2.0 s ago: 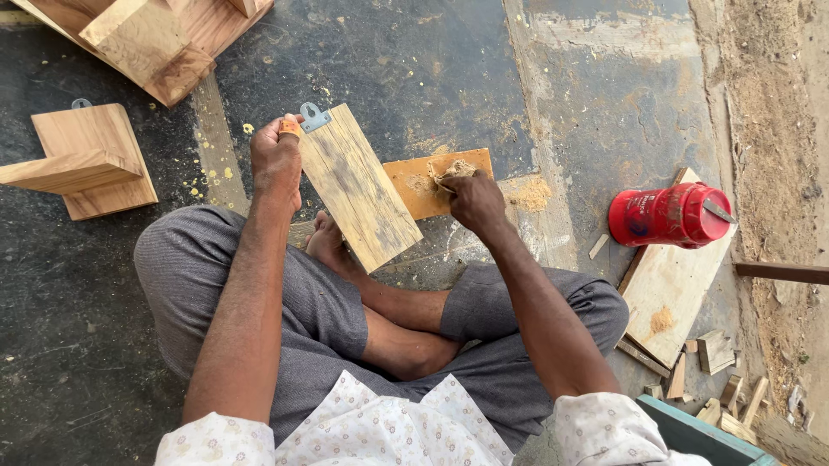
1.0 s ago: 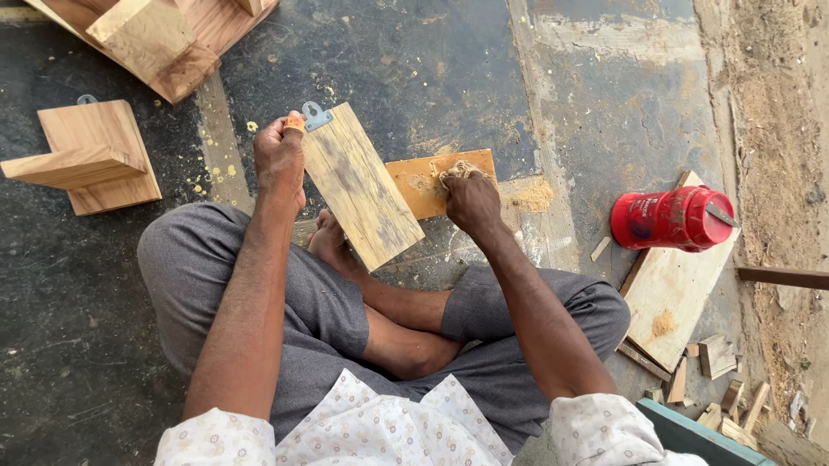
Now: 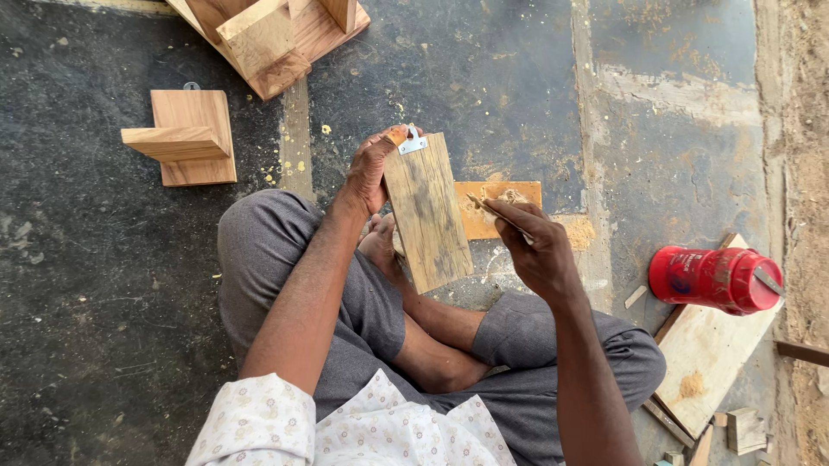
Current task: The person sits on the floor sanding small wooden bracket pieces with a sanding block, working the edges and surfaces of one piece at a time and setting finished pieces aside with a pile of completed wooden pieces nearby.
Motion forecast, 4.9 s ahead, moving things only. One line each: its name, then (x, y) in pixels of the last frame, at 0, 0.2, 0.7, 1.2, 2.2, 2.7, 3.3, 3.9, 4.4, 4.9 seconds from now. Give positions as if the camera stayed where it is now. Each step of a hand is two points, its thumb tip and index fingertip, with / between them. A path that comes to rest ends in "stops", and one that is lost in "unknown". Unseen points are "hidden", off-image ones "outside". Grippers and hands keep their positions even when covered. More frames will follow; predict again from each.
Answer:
pale grey-streaked wooden bracket with metal hanger: (427, 212) (430, 215) (433, 214) (433, 215) (437, 226) (440, 228) (441, 224) (439, 225) (435, 221) (430, 208)
flat dark metal putty scraper: (503, 216) (472, 175) (481, 185) (443, 203) (480, 143) (488, 157) (456, 193) (462, 175) (446, 172) (435, 228)
left hand: (399, 129)/(413, 134) (407, 128)/(425, 136) (410, 129)/(427, 137) (412, 132)/(430, 140) (431, 139)/(448, 152) (439, 141)/(453, 155) (432, 138)/(451, 145) (426, 139)/(446, 146) (403, 123)/(436, 131) (400, 129)/(433, 141)
right hand: (498, 228)/(492, 204) (471, 202)/(454, 178) (488, 210)/(463, 190) (452, 217)/(433, 210) (498, 181)/(461, 174) (499, 169)/(484, 157) (461, 213)/(447, 192) (464, 210)/(443, 183) (450, 203)/(428, 184) (428, 254)/(441, 221)

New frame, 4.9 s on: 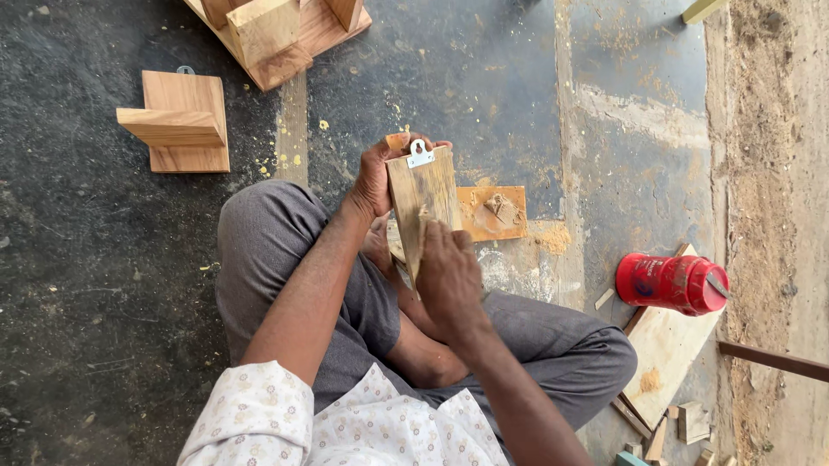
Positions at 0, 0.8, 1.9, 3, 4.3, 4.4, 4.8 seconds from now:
pale grey-streaked wooden bracket with metal hanger: (424, 211) (440, 222) (443, 228) (441, 234) (437, 236) (442, 231) (444, 234)
flat dark metal putty scraper: (426, 230) (472, 228) (469, 258) (476, 225) (448, 220) (457, 237) (470, 207)
left hand: (400, 134)/(429, 147) (442, 112)/(459, 152) (454, 123)/(468, 160) (453, 124)/(471, 166) (435, 115)/(469, 160) stops
right hand: (419, 256)/(431, 223) (472, 258)/(457, 244) (461, 293)/(437, 279) (482, 268)/(452, 253) (455, 229)/(434, 210) (462, 239)/(441, 227) (474, 241)/(456, 230)

